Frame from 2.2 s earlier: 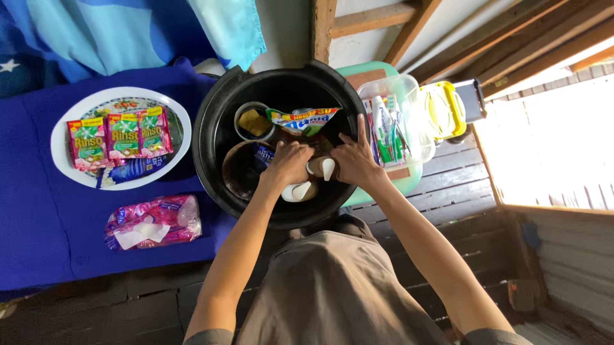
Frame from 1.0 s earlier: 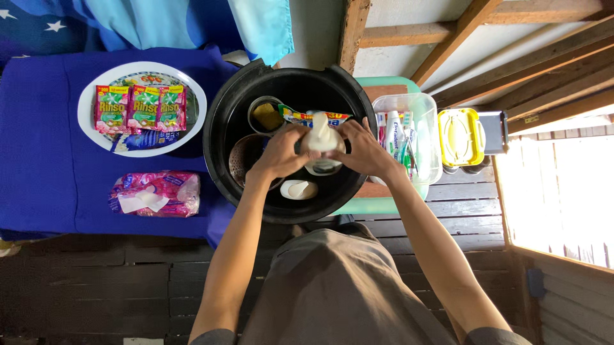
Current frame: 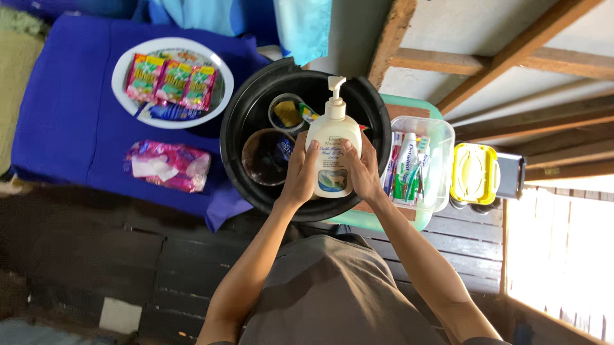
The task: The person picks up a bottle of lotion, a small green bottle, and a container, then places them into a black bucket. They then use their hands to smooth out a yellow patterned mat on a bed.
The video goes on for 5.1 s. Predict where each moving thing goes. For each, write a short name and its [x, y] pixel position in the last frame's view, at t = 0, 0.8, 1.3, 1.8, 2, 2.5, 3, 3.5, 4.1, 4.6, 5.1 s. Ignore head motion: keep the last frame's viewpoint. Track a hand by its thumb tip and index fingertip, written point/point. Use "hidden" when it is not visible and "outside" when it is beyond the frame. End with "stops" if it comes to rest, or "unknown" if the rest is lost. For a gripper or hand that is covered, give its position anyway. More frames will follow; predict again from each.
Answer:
white lotion pump bottle: [334, 151] [256, 178] [160, 226] [45, 313] [13, 335] outside outside outside outside outside outside
left hand: [315, 142]/[323, 133] [231, 187]/[235, 173] [136, 245]/[141, 229] [21, 340]/[23, 322] outside outside outside outside outside outside outside
right hand: [345, 140]/[338, 127] [268, 162]/[261, 154] [163, 205]/[163, 202] [38, 294]/[45, 284] [5, 319]/[9, 309] outside outside outside outside outside outside

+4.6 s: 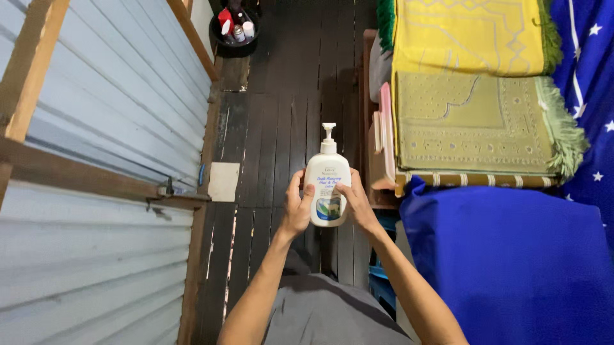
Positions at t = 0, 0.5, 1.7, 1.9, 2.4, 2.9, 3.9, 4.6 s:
white lotion pump bottle: [328, 186] [313, 112] [346, 12] [348, 1] outside outside outside outside
left hand: [313, 183]/[312, 172] [303, 111]/[299, 97] [339, 18]/[333, 2] [341, 6]/outside outside outside outside outside
right hand: [340, 184]/[339, 171] [322, 111]/[322, 110] [351, 11]/[355, 6] outside outside outside outside outside

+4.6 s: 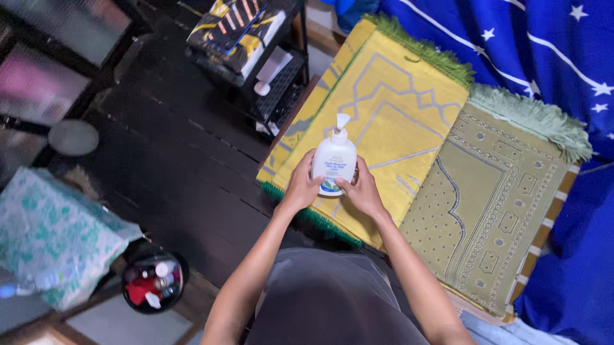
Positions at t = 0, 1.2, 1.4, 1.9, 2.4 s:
white lotion pump bottle: [334, 163] [385, 64] [393, 51] [399, 44] [393, 53]
left hand: [324, 177]/[319, 148] [374, 71]/[375, 46] [374, 60]/[384, 35] [377, 57]/[389, 30] [365, 87]/[369, 61]
right hand: [336, 179]/[347, 157] [384, 76]/[402, 58] [392, 61]/[411, 44] [396, 57]/[415, 34] [385, 82]/[401, 67]

